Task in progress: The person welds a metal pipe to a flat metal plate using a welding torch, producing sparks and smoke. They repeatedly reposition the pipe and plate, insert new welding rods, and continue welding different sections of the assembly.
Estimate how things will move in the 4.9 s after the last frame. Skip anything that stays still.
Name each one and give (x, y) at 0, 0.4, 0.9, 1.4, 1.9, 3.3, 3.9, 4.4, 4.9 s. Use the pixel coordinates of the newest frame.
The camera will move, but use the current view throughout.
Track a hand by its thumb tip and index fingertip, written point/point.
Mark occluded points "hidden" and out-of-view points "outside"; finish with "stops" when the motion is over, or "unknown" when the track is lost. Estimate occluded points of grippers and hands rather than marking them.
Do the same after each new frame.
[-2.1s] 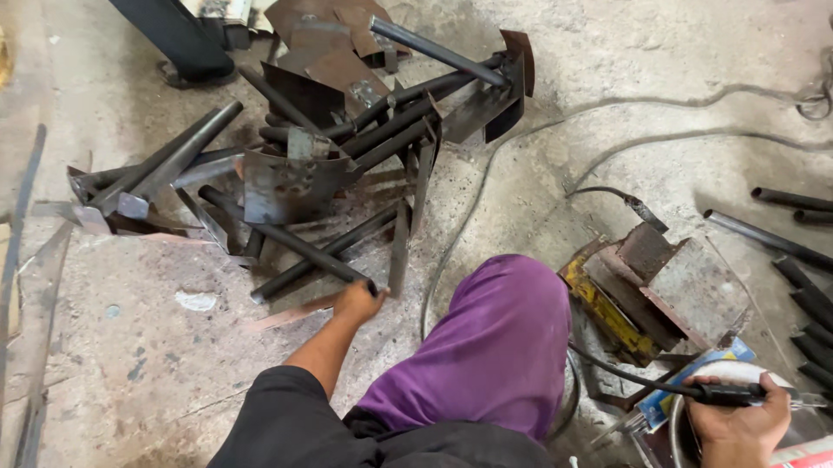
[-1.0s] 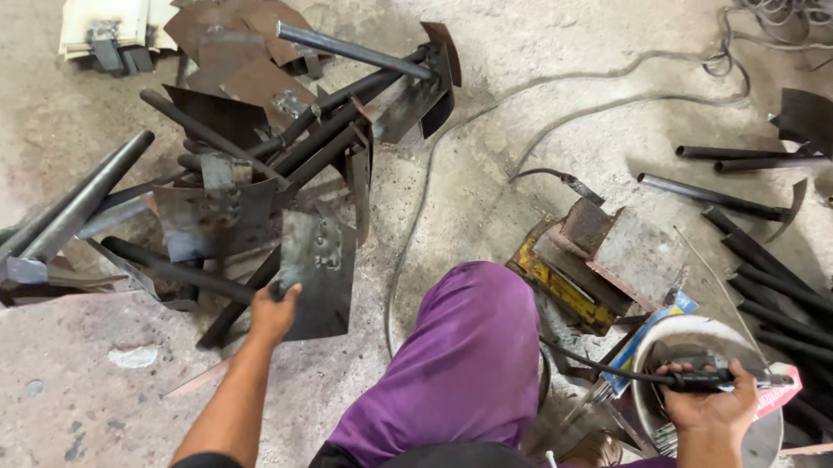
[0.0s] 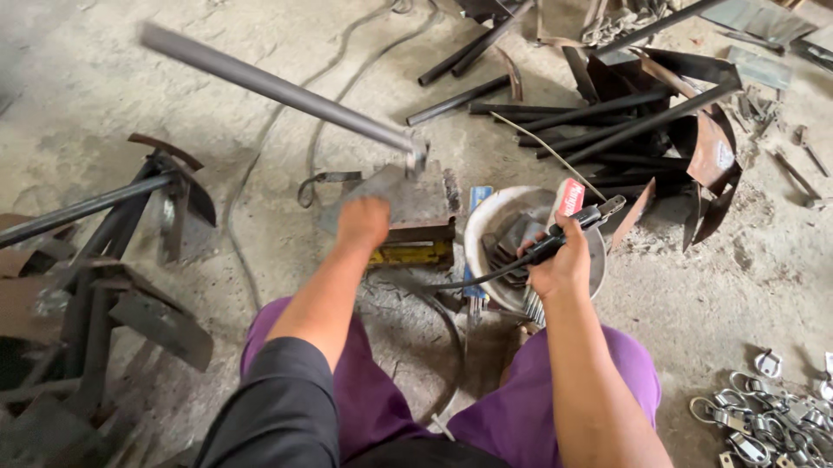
metal pipe with flat plate (hoe assembly): (345, 120) (363, 174) (367, 178) (381, 201) (365, 182) (358, 188) stops
black welding electrode holder with rod and cable: (562, 234) (561, 236) (531, 249) (496, 270) (478, 269) (466, 271) stops
left hand: (383, 203)/(385, 204) (430, 243)/(421, 248) (430, 243)/(401, 223) (415, 198)/(395, 169) (367, 185)/(350, 174) (373, 187)/(359, 175) stops
right hand: (563, 213)/(554, 223) (553, 228)/(548, 230) (508, 247)/(514, 254) (459, 282)/(488, 275) (442, 291)/(479, 279) (442, 293)/(470, 269) (444, 297)/(475, 273) stops

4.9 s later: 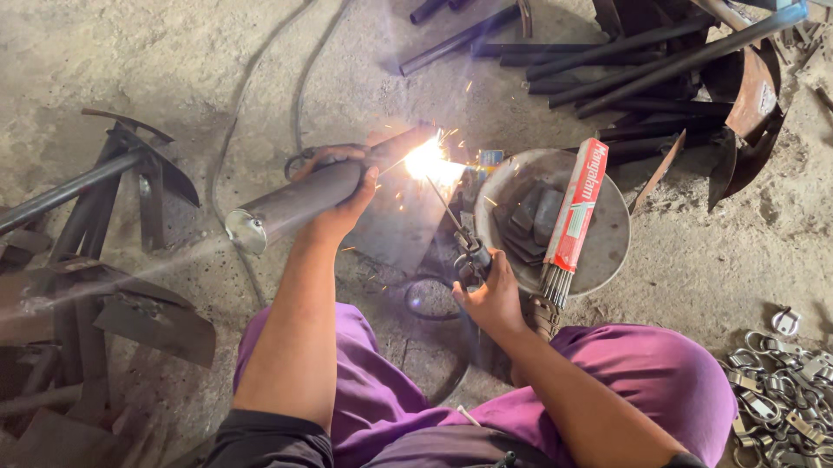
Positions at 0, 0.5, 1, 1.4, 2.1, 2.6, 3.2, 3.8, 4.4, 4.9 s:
metal pipe with flat plate (hoe assembly): (354, 173) (354, 173) (354, 173) (352, 173) (352, 174) (355, 173) (450, 164) (476, 159) (478, 161) (482, 162)
black welding electrode holder with rod and cable: (475, 254) (477, 251) (477, 250) (478, 252) (475, 251) (475, 251) (493, 262) (447, 264) (439, 266) (440, 265)
left hand: (374, 170)/(358, 158) (374, 170)/(357, 158) (374, 171)/(357, 157) (374, 173)/(358, 153) (378, 175)/(371, 169) (377, 169)/(361, 152) (489, 190)/(484, 157) (552, 189)/(547, 149) (557, 188)/(554, 151) (558, 186)/(552, 151)
right hand: (455, 285)/(483, 255) (455, 282)/(483, 254) (455, 282)/(482, 253) (455, 283)/(478, 259) (457, 283)/(481, 252) (455, 283)/(477, 254) (467, 283)/(514, 239) (459, 280)/(467, 250) (449, 274)/(455, 245) (452, 278)/(457, 248)

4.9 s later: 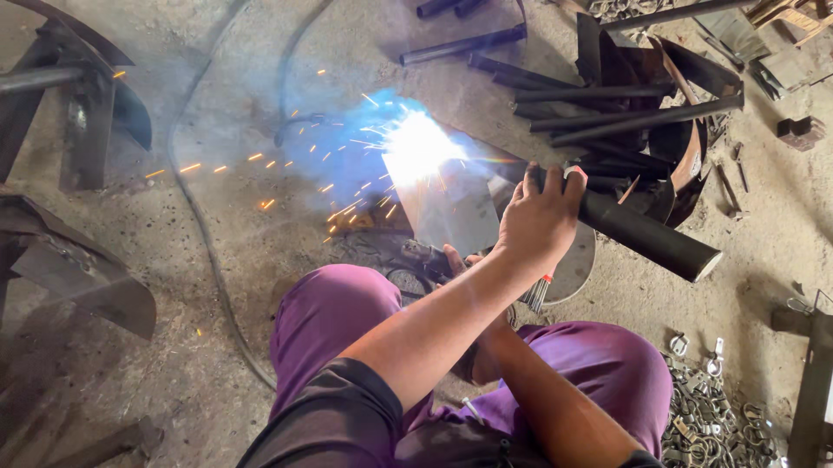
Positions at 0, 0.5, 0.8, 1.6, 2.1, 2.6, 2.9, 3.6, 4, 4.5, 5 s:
left hand: (567, 200)/(571, 168) (566, 209)/(567, 178) (563, 211)/(570, 176) (566, 211)/(570, 173) (564, 207)/(568, 178) (555, 224)/(570, 169) (565, 206)/(570, 179) (563, 210)/(568, 175) (563, 211)/(569, 176) (558, 222)/(567, 175) (564, 211)/(570, 179)
right hand: (443, 273)/(452, 244) (440, 272)/(448, 244) (447, 281)/(451, 254) (451, 278)/(452, 251) (451, 277)/(452, 249) (453, 276)/(452, 248) (453, 279)/(449, 252) (456, 277)/(447, 253) (454, 268)/(458, 273) stops

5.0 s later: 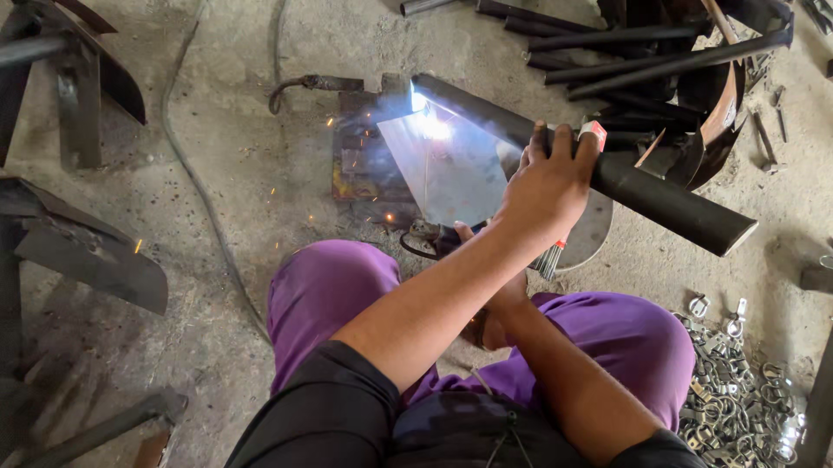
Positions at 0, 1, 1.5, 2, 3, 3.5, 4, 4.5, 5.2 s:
metal pipe with flat plate (hoe assembly): (502, 125) (499, 125) (499, 125) (497, 122) (457, 84) (380, 119) (373, 116) (357, 117) (344, 116)
black welding electrode holder with rod and cable: (444, 238) (443, 232) (443, 230) (436, 234) (601, 215) (554, 202) (527, 193) (515, 193) (512, 193)
left hand: (577, 174)/(585, 138) (577, 168)/(584, 132) (570, 194)/(586, 136) (574, 181)/(585, 138) (492, 16)/outside (331, 91)/(304, 67) (310, 88)/(285, 70) (283, 89)/(262, 72) (274, 91)/(258, 71)
right hand: (457, 248)/(468, 238) (452, 250)/(463, 230) (453, 254)/(463, 229) (454, 254)/(461, 224) (578, 213)/(593, 201) (517, 238)/(575, 187) (492, 225)/(539, 182) (480, 227)/(526, 183) (475, 224)/(527, 183)

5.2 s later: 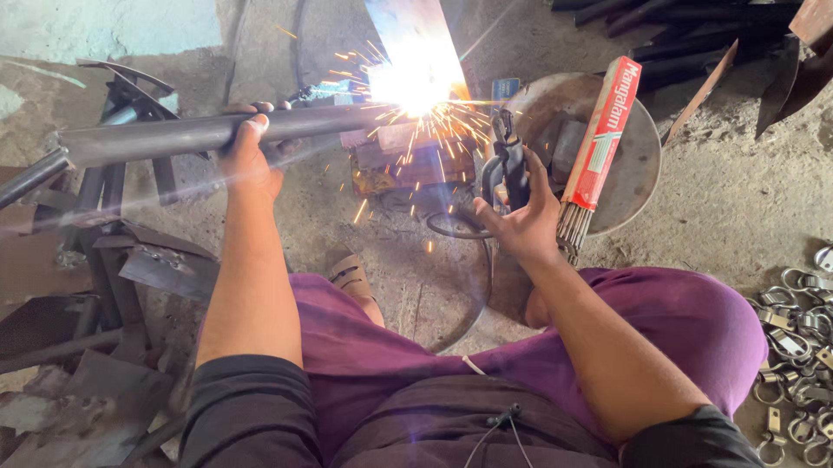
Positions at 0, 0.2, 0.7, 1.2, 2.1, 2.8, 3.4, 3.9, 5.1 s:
metal pipe with flat plate (hoe assembly): (332, 120) (327, 120) (340, 118) (340, 118) (332, 119) (332, 118) (331, 119) (345, 112) (370, 109)
black welding electrode holder with rod and cable: (512, 162) (512, 163) (515, 158) (512, 158) (509, 159) (511, 158) (506, 158) (526, 139) (536, 146)
left hand: (263, 113)/(248, 99) (262, 113)/(248, 100) (263, 108)/(245, 97) (262, 112)/(245, 99) (261, 111)/(243, 98) (262, 112)/(245, 99) (262, 111)/(244, 99) (301, 109)/(278, 96) (361, 114)/(342, 97)
right hand: (479, 200)/(526, 148) (478, 201)/(525, 144) (481, 197)/(528, 146) (480, 197)/(524, 145) (475, 198)/(519, 146) (474, 194)/(523, 143) (473, 197)/(518, 145) (491, 186)/(542, 130) (501, 181)/(550, 130)

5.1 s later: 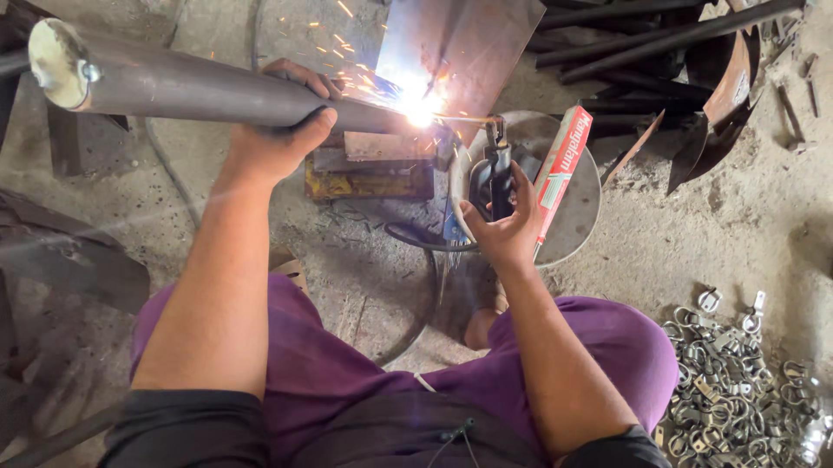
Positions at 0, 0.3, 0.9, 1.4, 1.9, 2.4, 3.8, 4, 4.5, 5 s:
metal pipe with flat plate (hoe assembly): (345, 113) (345, 113) (345, 111) (349, 111) (345, 103) (339, 90) (339, 80) (339, 79) (343, 81) (349, 82)
black welding electrode holder with rod and cable: (500, 175) (499, 172) (500, 172) (498, 173) (497, 173) (496, 173) (474, 197) (472, 197) (470, 201) (468, 203)
left hand: (335, 116)/(316, 95) (337, 114)/(320, 93) (336, 111)/(314, 84) (338, 108)/(322, 88) (337, 102)/(322, 82) (340, 94)/(325, 77) (346, 68)/(332, 61) (349, 65)/(337, 61) (360, 64)/(343, 61) (367, 67)/(354, 63)
right hand: (463, 204)/(514, 162) (463, 206)/(512, 164) (465, 207)/(512, 165) (465, 208)/(512, 166) (464, 208)/(510, 165) (466, 210)/(509, 167) (443, 223)/(488, 179) (440, 224)/(486, 181) (434, 223)/(485, 184) (430, 223)/(475, 186)

